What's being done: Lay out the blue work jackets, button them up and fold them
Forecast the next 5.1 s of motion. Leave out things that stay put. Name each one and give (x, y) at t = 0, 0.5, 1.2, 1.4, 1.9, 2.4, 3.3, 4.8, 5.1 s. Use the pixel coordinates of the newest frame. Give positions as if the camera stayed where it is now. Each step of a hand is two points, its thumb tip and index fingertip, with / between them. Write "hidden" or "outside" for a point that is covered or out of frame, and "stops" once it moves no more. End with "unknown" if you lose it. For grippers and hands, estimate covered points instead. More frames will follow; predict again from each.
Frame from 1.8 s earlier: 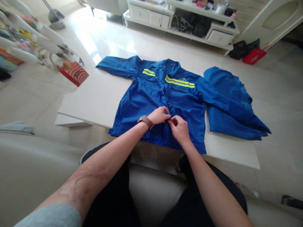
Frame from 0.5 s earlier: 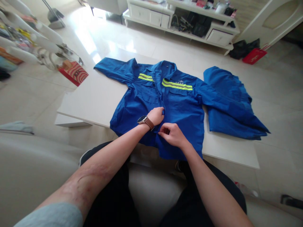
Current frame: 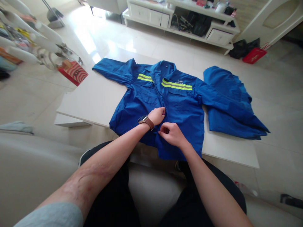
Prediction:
left hand: (163, 116)/(165, 115) (161, 122)/(165, 118) (166, 124)/(168, 117) (165, 123)/(168, 118) (163, 119)/(166, 117) (166, 118)/(166, 116) (166, 116)/(169, 117) (169, 116)/(172, 116) (169, 115)/(171, 115)
right hand: (160, 131)/(161, 133) (160, 130)/(162, 131) (166, 125)/(167, 121) (167, 125)/(167, 120) (170, 120)/(168, 121) (174, 117)/(174, 119) (172, 118)/(170, 117) (174, 117)/(173, 115) (173, 118)/(172, 115)

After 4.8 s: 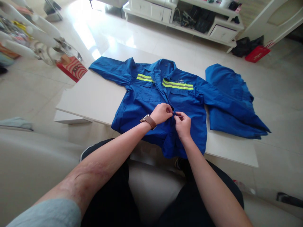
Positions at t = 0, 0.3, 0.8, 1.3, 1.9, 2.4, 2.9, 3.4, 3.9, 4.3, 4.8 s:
left hand: (170, 114)/(173, 114) (170, 113)/(172, 113) (171, 113)/(172, 113) (170, 114)/(172, 112) (172, 114)/(173, 112) (170, 114)/(171, 112) (169, 117)/(171, 112) (171, 116)/(172, 113) (168, 116)/(170, 115) (168, 123)/(169, 125) (166, 128)/(168, 130)
right hand: (175, 115)/(174, 113) (174, 116)/(173, 113) (174, 114)/(172, 114) (173, 114)/(173, 114) (175, 114)/(174, 116) (175, 114)/(174, 116) (174, 115)/(174, 116) (175, 114)/(174, 116) (174, 115)/(174, 117) (171, 115)/(171, 118) (170, 120)/(168, 117)

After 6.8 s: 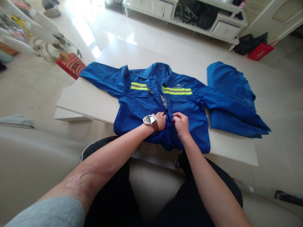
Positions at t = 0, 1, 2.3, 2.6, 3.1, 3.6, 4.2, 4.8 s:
left hand: (163, 124)/(166, 118) (163, 116)/(165, 117) (169, 113)/(174, 112) (169, 114)/(174, 113) (169, 114)/(174, 112) (167, 113)/(172, 111) (172, 114)/(172, 110) (169, 114)/(172, 108)

